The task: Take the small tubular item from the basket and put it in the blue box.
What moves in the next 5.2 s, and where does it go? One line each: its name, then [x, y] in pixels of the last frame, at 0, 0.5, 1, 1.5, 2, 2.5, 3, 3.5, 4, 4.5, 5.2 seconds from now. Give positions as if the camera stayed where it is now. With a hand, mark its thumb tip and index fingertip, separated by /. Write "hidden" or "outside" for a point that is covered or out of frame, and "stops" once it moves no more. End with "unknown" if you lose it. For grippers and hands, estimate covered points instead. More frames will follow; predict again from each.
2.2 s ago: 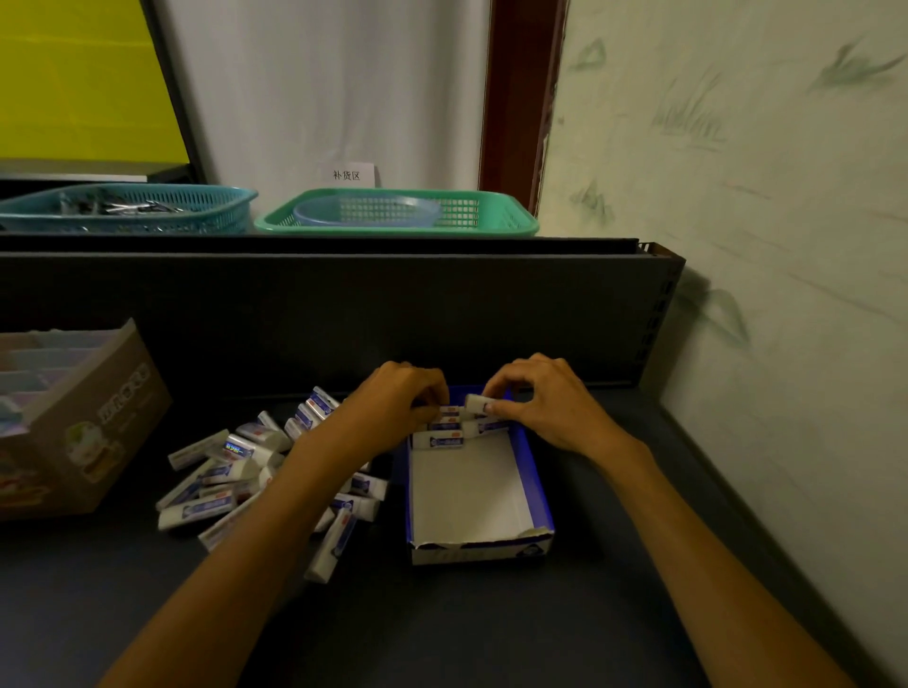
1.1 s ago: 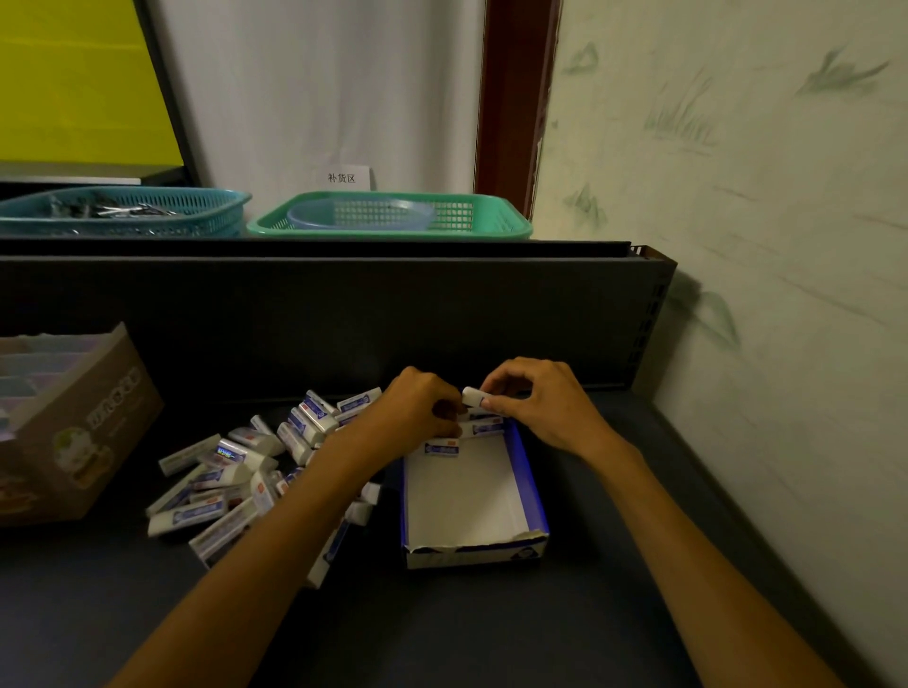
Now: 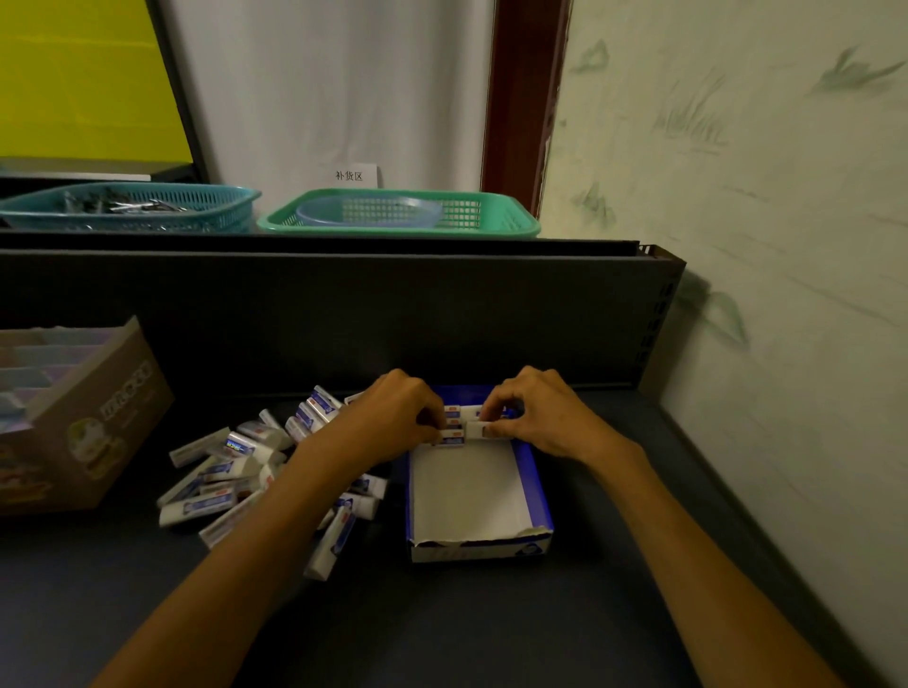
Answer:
white eraser with blue label: hidden hidden hidden hidden hidden [233, 450] [247, 448] [254, 431] [302, 406] [398, 395] [422, 395]
white eraser with blue label: hidden hidden hidden hidden hidden [333, 455] [339, 455] [348, 429] [393, 405] [452, 391] [488, 392]
left hand: [442, 431]/[447, 421] [441, 430]/[448, 420] [442, 433]/[447, 422] [391, 405]/[390, 375] [291, 436]/[291, 398] [249, 462]/[265, 429] [242, 446]/[268, 427] [252, 447]/[276, 423] [296, 421]/[315, 387] [400, 408]/[400, 377] [425, 406]/[434, 378]
right hand: [484, 430]/[479, 415] [484, 426]/[475, 416] [477, 429]/[470, 422] [457, 401]/[449, 377] [354, 439]/[348, 413] [341, 457]/[333, 440] [348, 460]/[340, 445] [358, 438]/[348, 411] [409, 419]/[394, 394] [465, 410]/[457, 382] [482, 408]/[477, 383]

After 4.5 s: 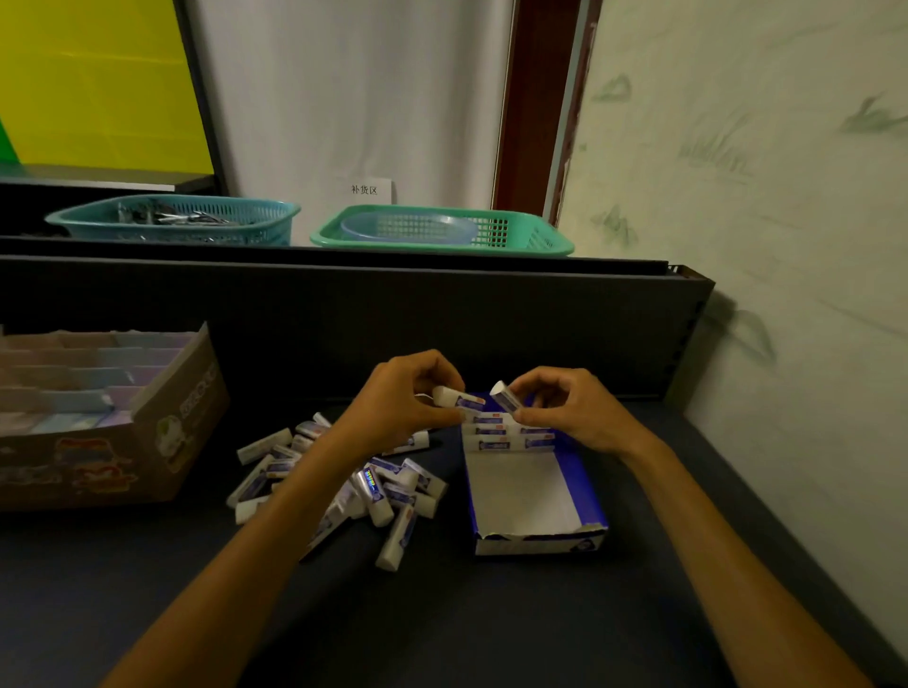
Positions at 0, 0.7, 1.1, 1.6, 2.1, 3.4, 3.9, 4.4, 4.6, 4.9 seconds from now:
white eraser with blue label: [458, 400] [475, 401] [494, 415] [495, 449] [494, 453] [498, 455] hidden hidden hidden hidden
white eraser with blue label: [506, 397] [539, 399] [532, 402] [531, 437] [532, 451] [535, 454] [539, 455] stops
left hand: [460, 412]/[460, 383] [480, 411]/[488, 385] [501, 427]/[506, 402] [496, 455]/[503, 434] [496, 455]/[501, 436] [495, 442]/[498, 422] [382, 437]/[383, 398] [395, 468]/[398, 439] [401, 477]/[408, 454] [391, 469]/[400, 454]
right hand: [517, 415]/[510, 389] [531, 414]/[525, 390] [536, 418]/[532, 391] [533, 448]/[522, 426] [530, 458]/[516, 436] [530, 445]/[521, 432] [444, 435]/[437, 409] [431, 477]/[412, 446] [425, 485]/[414, 447] [429, 468]/[414, 441]

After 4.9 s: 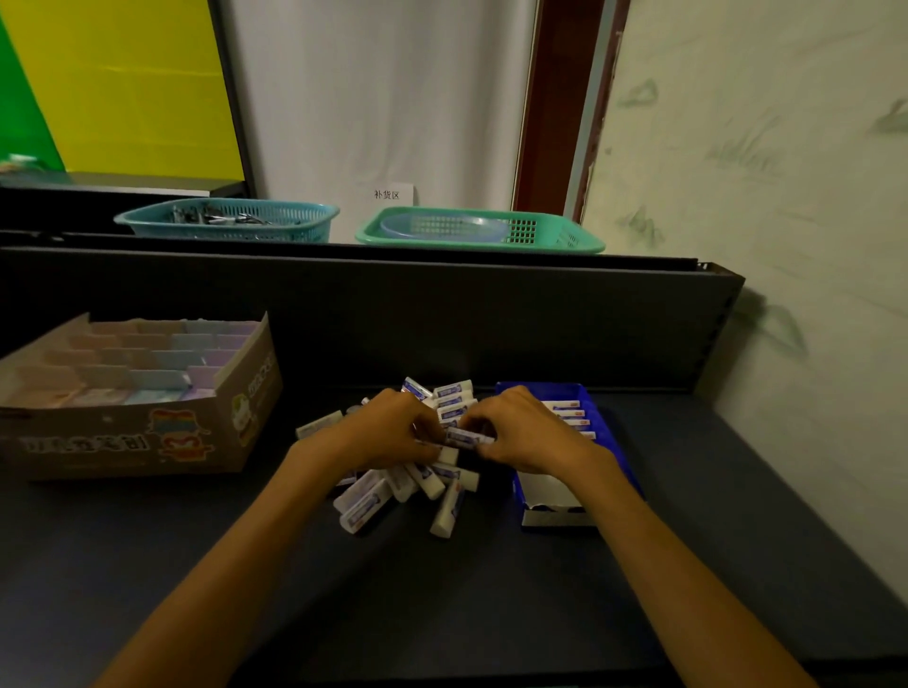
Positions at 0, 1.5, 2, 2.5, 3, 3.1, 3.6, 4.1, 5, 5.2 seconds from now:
white eraser with blue label: [427, 443] [530, 407] [543, 419] [539, 449] [542, 452] [542, 451] [540, 452] [532, 452] stops
white eraser with blue label: [470, 438] [588, 402] [586, 397] [570, 433] [581, 450] stops
left hand: [439, 448]/[445, 435] [536, 420]/[546, 393] [550, 430]/[555, 404] [543, 453]/[547, 431] [541, 450]/[544, 432] [541, 445]/[544, 431] [536, 443]/[542, 431] [536, 433]/[535, 410] [404, 448]/[401, 415] [413, 455]/[412, 427]
right hand: [471, 449]/[457, 425] [584, 414]/[585, 390] [588, 410]/[585, 390] [576, 440]/[562, 417] [578, 445]/[559, 425] [578, 442]/[559, 428] [577, 447]/[561, 435] [570, 434]/[558, 419] [452, 455]/[438, 433] [451, 464]/[437, 445]

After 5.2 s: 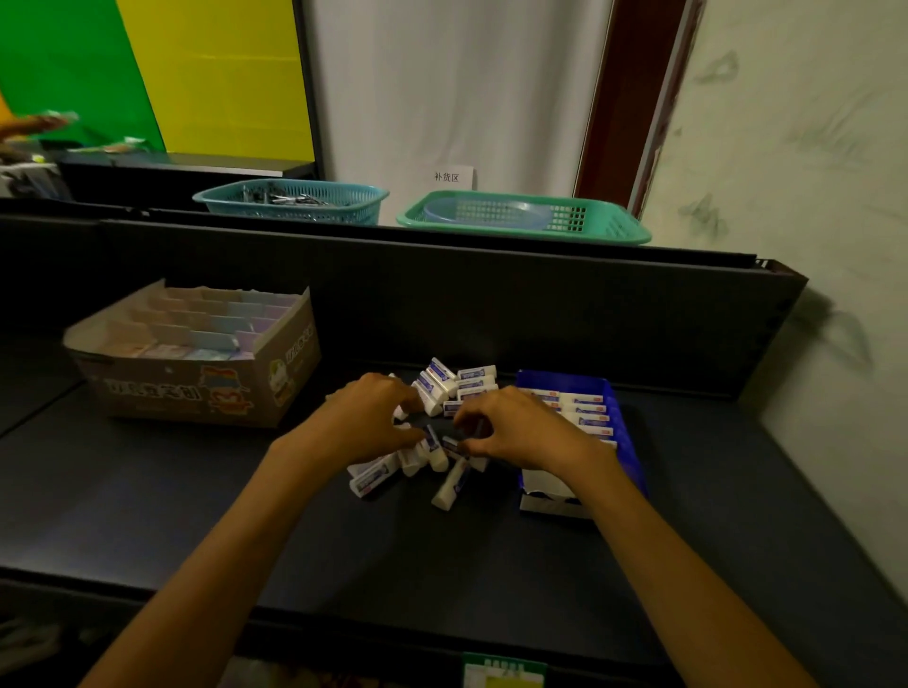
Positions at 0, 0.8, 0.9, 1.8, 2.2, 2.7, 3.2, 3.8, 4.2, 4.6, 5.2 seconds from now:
white eraser with blue label: [433, 447] [444, 441] [447, 426] [505, 392] [532, 400] [556, 412] [557, 443] [556, 453] [558, 455] [558, 456] [549, 456]
white eraser with blue label: [463, 450] [476, 426] [478, 407] [563, 394] [589, 412] [598, 402] [588, 434] [593, 459] [594, 460] [594, 461] hidden
left hand: [424, 430]/[427, 404] [442, 445]/[453, 430] [444, 430]/[453, 416] [512, 404]/[526, 383] [536, 412]/[552, 387] [561, 425]/[570, 399] [559, 446]/[567, 426] [552, 456]/[563, 436] [554, 447]/[564, 436] [555, 449]/[563, 437] [446, 408]/[452, 377]
right hand: [460, 443]/[449, 423] [471, 429]/[459, 410] [474, 411]/[463, 392] [563, 411]/[562, 380] [594, 423]/[586, 401] [605, 421]/[604, 395] [597, 446]/[586, 421] [594, 461]/[579, 439] [588, 449]/[578, 437] [585, 453]/[575, 443] [504, 419]/[496, 393]

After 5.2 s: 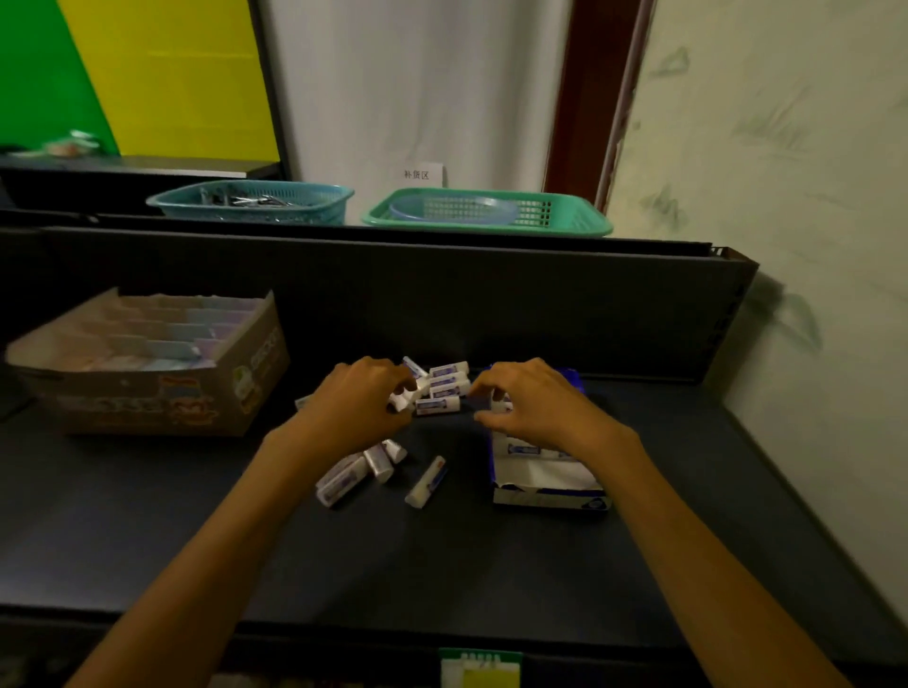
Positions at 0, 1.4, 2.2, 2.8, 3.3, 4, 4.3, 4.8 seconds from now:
white eraser with blue label: hidden [332, 457] [404, 425] [481, 405] [526, 422] [526, 457] stops
white eraser with blue label: [426, 481] [418, 473] [460, 427] [544, 404] [567, 423] [569, 456] stops
left hand: [415, 407]/[420, 375] [335, 466]/[341, 425] [422, 438]/[429, 410] [493, 414]/[505, 389] [532, 428]/[542, 402] [532, 456]/[543, 439] stops
right hand: [473, 415]/[465, 389] [425, 474]/[409, 452] [466, 450]/[463, 411] [534, 427]/[536, 395] [559, 443]/[561, 412] [566, 469]/[556, 437] [567, 457]/[553, 438] [565, 459]/[551, 444]

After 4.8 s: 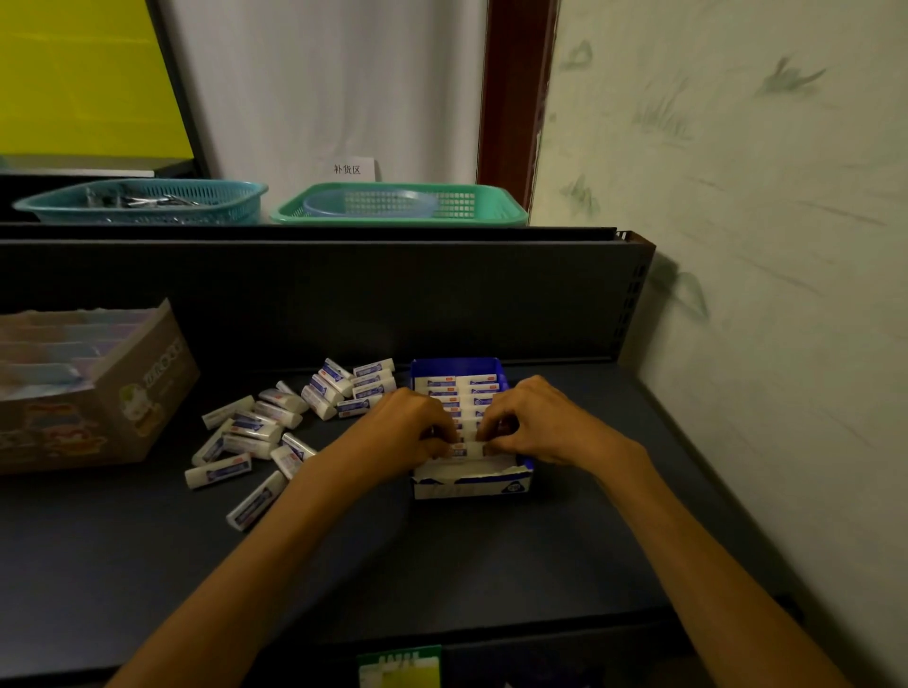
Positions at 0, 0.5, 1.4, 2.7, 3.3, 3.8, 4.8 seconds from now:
white eraser with blue label: [257, 501] [257, 501] [257, 501] [235, 469] [275, 431] [378, 418] [456, 463]
white eraser with blue label: [288, 462] [288, 462] [288, 462] [297, 471] [349, 432] [452, 403] [490, 439]
left hand: [452, 444]/[462, 430] [451, 444]/[459, 431] [332, 419]/[332, 386] [244, 479]/[261, 450] [278, 441]/[295, 409] [381, 428]/[394, 393] [458, 462]/[468, 441]
right hand: [487, 446]/[474, 433] [488, 445]/[475, 434] [397, 423]/[388, 396] [301, 482]/[292, 458] [355, 442]/[344, 420] [461, 424]/[450, 397] [502, 445]/[485, 423]

